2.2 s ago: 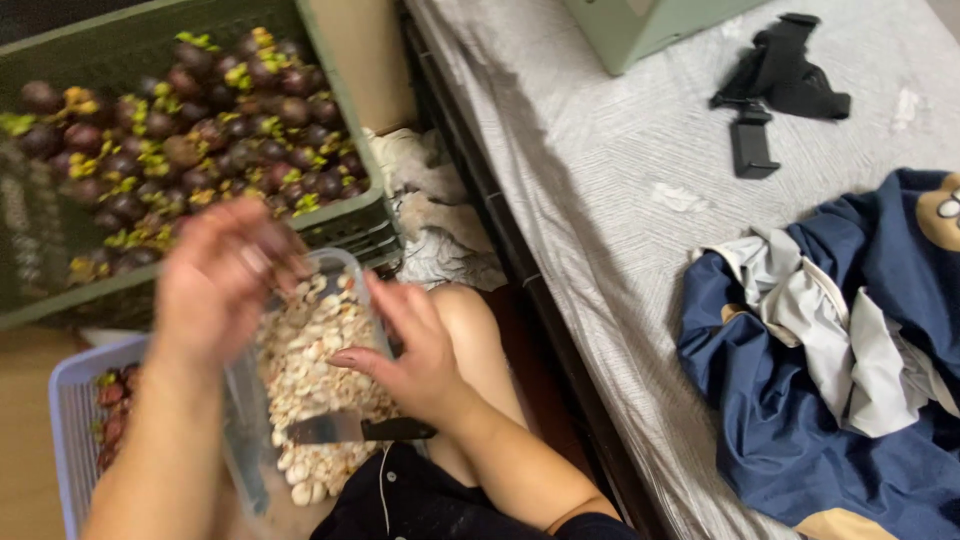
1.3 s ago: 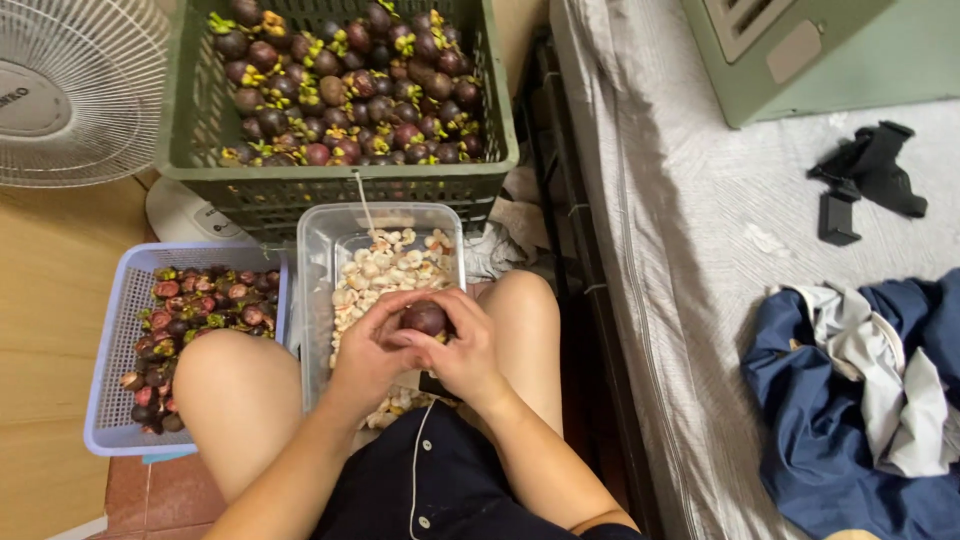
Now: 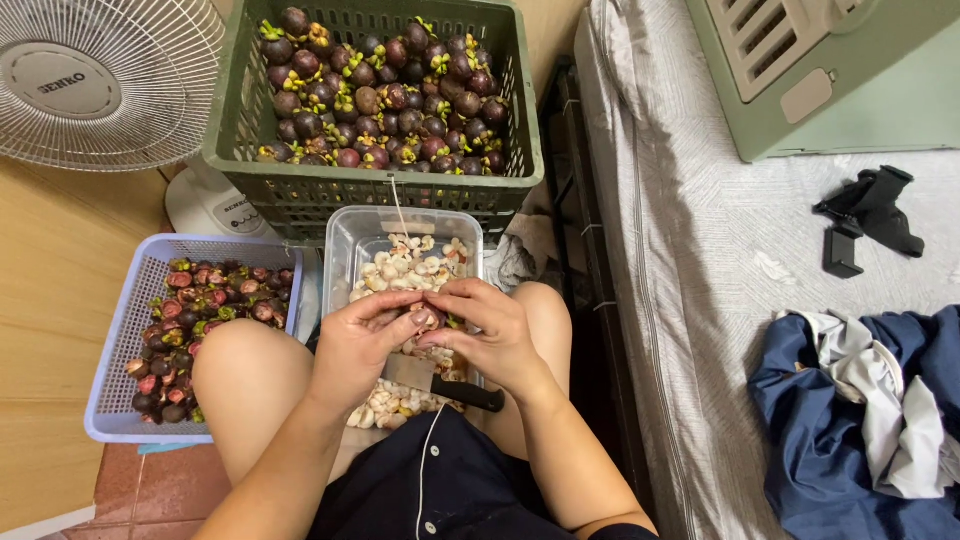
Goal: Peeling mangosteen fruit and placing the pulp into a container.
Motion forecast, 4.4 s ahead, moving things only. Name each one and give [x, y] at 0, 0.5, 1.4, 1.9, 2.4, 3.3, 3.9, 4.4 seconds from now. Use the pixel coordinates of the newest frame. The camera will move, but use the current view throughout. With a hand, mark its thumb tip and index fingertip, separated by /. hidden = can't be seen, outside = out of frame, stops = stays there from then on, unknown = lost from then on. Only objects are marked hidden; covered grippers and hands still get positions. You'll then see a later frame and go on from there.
black-handled knife: [438, 384] [438, 384] [438, 384] [438, 384] [438, 384] [438, 384] [438, 384] [424, 342]
purple mangosteen: [426, 316] [433, 316] [429, 301] [456, 303] [397, 304] [431, 296] [370, 290] [320, 279]
left hand: [414, 319]/[420, 296] [414, 321]/[420, 297] [379, 282]/[374, 273] [375, 267]/[387, 260] [370, 290]/[372, 274] [360, 279]/[363, 266] [392, 305]/[374, 259] [345, 292]/[322, 256]
right hand: [425, 341]/[432, 297] [443, 330]/[447, 300] [429, 314]/[440, 289] [456, 321]/[470, 293] [402, 322]/[408, 291] [432, 315]/[443, 286] [408, 350]/[437, 288] [477, 387]/[447, 349]

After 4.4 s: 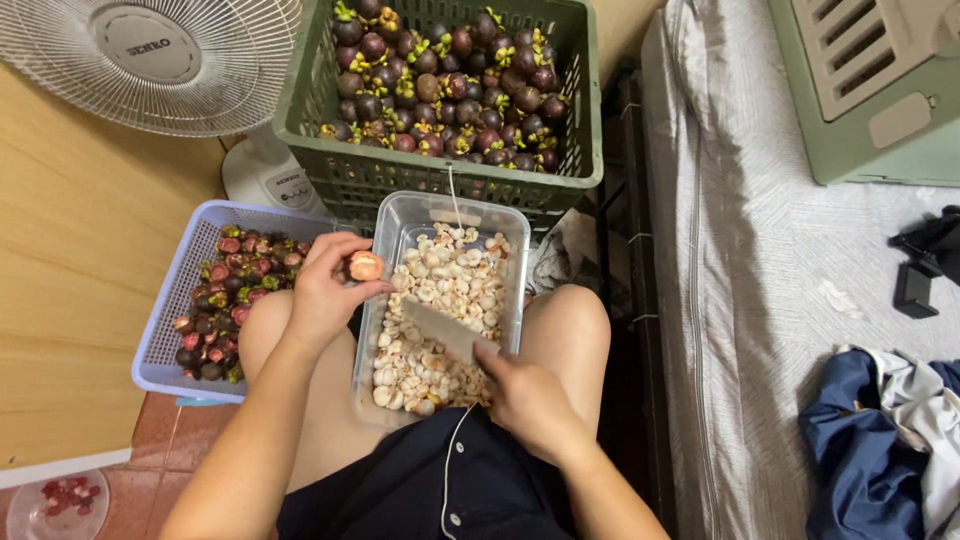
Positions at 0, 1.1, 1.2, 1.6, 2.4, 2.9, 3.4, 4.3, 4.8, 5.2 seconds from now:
black-handled knife: [458, 339] [479, 344] [481, 344] [477, 366] [462, 328] [470, 393] stops
purple mangosteen: [363, 267] [392, 264] [388, 265] hidden hidden hidden hidden hidden hidden hidden
purple mangosteen: hidden hidden hidden hidden [451, 66] [499, 305] [488, 342] [484, 338] [471, 301] [472, 306]
left hand: [386, 282]/[367, 244] [402, 286]/[405, 245] [401, 283]/[400, 242] [334, 203]/[302, 153] [455, 90]/[446, 56] [481, 326]/[502, 285] [512, 384]/[505, 308] [510, 374]/[502, 308] [467, 312]/[467, 276] [450, 305]/[458, 282]
right hand: [506, 390]/[478, 349] [479, 387]/[475, 353] [477, 385]/[473, 353] [468, 389]/[459, 357] [478, 365]/[467, 326] [486, 322]/[485, 285] [450, 348]/[486, 325] [449, 348]/[496, 340] [461, 360]/[474, 267] [472, 326]/[474, 287]

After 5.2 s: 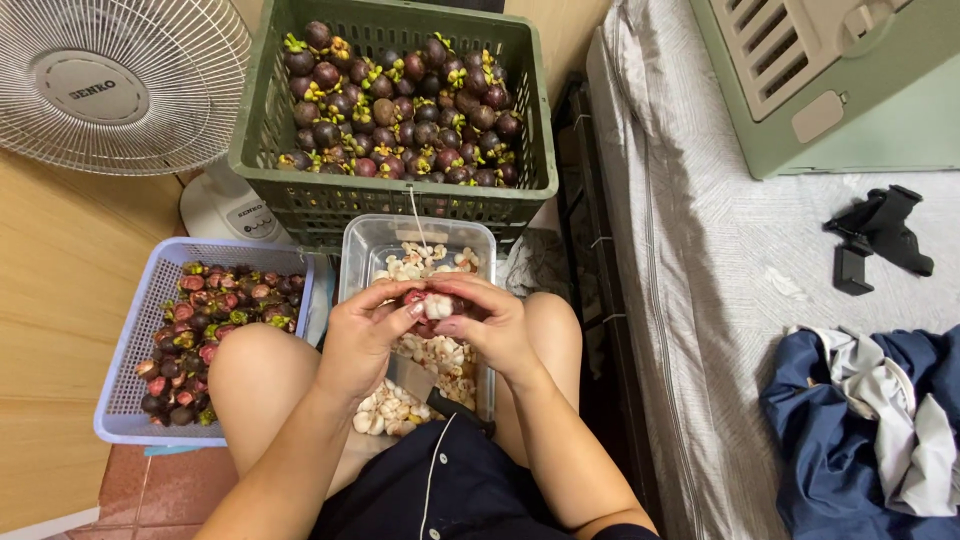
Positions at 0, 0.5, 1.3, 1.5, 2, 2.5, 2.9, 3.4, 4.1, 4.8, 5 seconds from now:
black-handled knife: [434, 396] [434, 396] [412, 367] [439, 334] [438, 346] [439, 345] [446, 341] [444, 344] [457, 351] [433, 360] [420, 369]
purple mangosteen: [434, 307] [447, 282] [345, 281] [342, 281] [373, 281] [387, 276] [379, 273] [386, 281] [375, 274] hidden hidden
left hand: [411, 308]/[418, 285] [398, 311]/[397, 274] [361, 304]/[352, 266] [359, 300]/[344, 261] [378, 304]/[382, 258] [391, 287]/[378, 261] [377, 294]/[377, 256] [387, 299]/[382, 270] [379, 297]/[373, 260] [415, 140]/[411, 107] [475, 105]/[480, 72]
right hand: [435, 328]/[434, 289] [483, 280]/[459, 269] [451, 410]/[436, 356] [466, 386]/[463, 344] [464, 386]/[449, 362] [443, 383]/[439, 354] [464, 386]/[459, 352] [457, 384]/[449, 356] [463, 378]/[460, 350] [474, 399]/[456, 345] [465, 386]/[444, 354]

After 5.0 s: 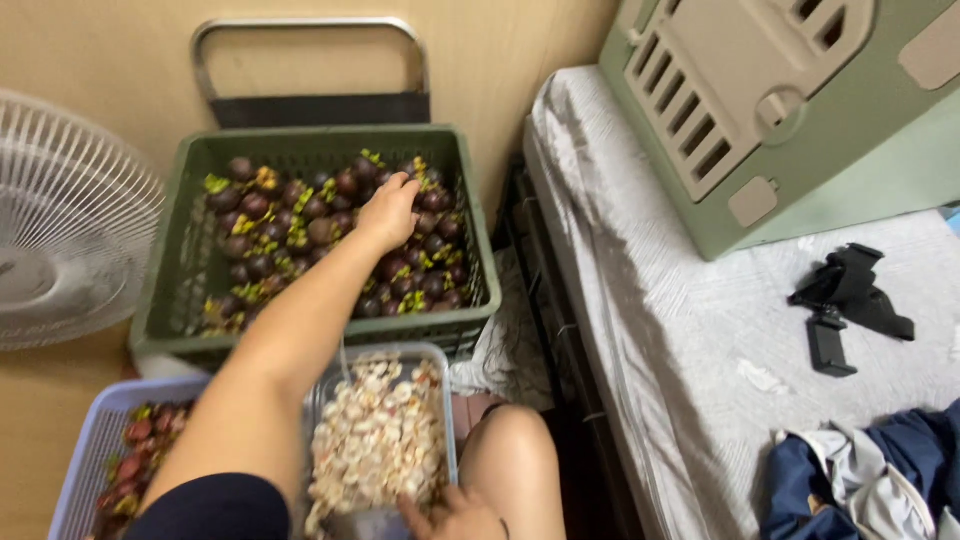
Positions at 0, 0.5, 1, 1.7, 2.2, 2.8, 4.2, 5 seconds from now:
black-handled knife: [378, 523] outside stops
brownish-purple mangosteen: hidden [400, 227] [387, 476] [390, 531] outside outside [373, 481] [349, 460]
left hand: [416, 217]/[416, 185] [388, 211]/[407, 208] [354, 449]/[395, 442] outside/[375, 513] outside/[398, 497] outside/[393, 501] [323, 474]/[354, 454] [364, 489]/[356, 438]
right hand: [434, 531]/[406, 496] [439, 447]/[448, 416] [353, 539]/[377, 448] outside/[377, 528] outside/[367, 538] outside/[365, 530] [413, 455]/[386, 451] [407, 435]/[399, 450]

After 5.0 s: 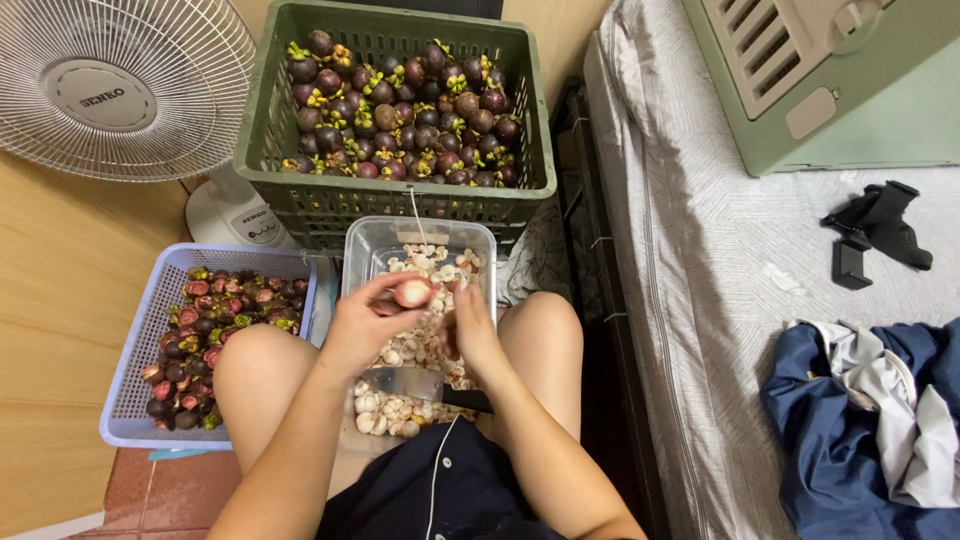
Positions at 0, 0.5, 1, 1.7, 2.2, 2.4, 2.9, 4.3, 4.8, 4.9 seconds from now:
black-handled knife: [427, 388] [435, 356] [454, 354] [453, 344] [450, 346] [456, 337] [457, 351] [461, 400] stops
brownish-purple mangosteen: [411, 294] [350, 276] [371, 278] [376, 278] [383, 277] [381, 276] hidden hidden hidden hidden
purple mangosteen: hidden hidden hidden hidden hidden hidden hidden [441, 301] [457, 326] [455, 329]
left hand: [423, 319]/[417, 278] [368, 295]/[354, 255] [372, 297]/[378, 255] [384, 285]/[382, 250] [385, 289]/[386, 253] [385, 288]/[383, 254] [261, 264]/[215, 225] [441, 317]/[430, 287] [493, 358]/[481, 294] [490, 360]/[479, 299]
right hand: [461, 283]/[450, 300] [492, 398]/[473, 356] [477, 379]/[462, 358] [462, 376]/[450, 354] [461, 380]/[450, 357] [468, 377]/[459, 353] [479, 401]/[471, 352] [433, 323]/[455, 285] [427, 334]/[452, 314] [424, 337]/[449, 313]

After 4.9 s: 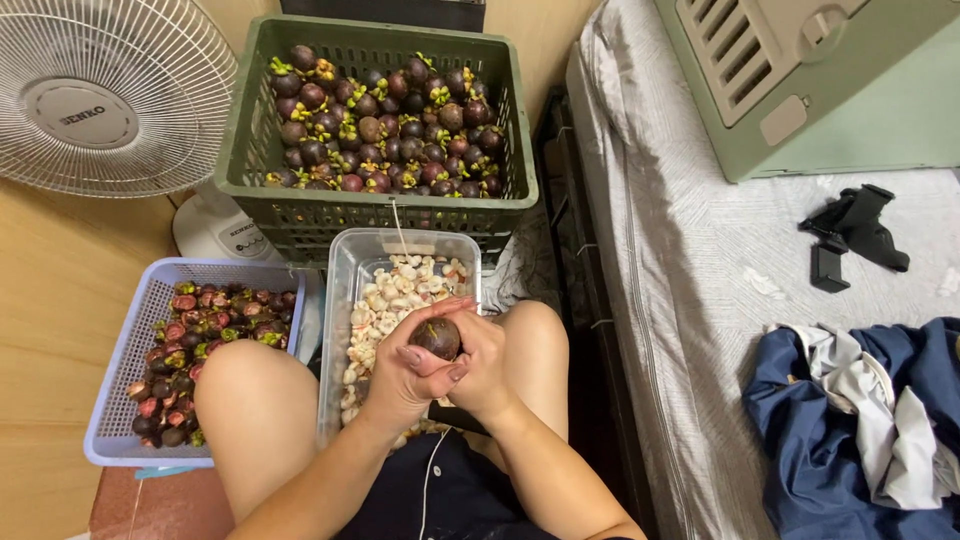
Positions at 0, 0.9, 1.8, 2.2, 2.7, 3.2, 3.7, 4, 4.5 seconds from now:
black-handled knife: [450, 415] [450, 415] [407, 399] [431, 363] [427, 347] [436, 334] [435, 358] stops
purple mangosteen: [435, 339] [430, 324] [359, 307] [330, 295] [359, 299] [361, 293] [365, 296] [364, 293] [372, 291]
left hand: [470, 369]/[460, 308] [404, 311]/[427, 289] [363, 319]/[362, 290] [346, 314]/[334, 269] [364, 322]/[371, 274] [374, 315]/[365, 273] [378, 314]/[369, 274] [369, 320]/[373, 272] [381, 315]/[376, 270]
right hand: [404, 348]/[429, 323] [416, 368]/[423, 299] [447, 420]/[436, 356] [478, 412]/[465, 366] [460, 392]/[457, 357] [452, 385]/[449, 363] [442, 393]/[442, 368] [451, 400]/[449, 370] [450, 403]/[444, 379]

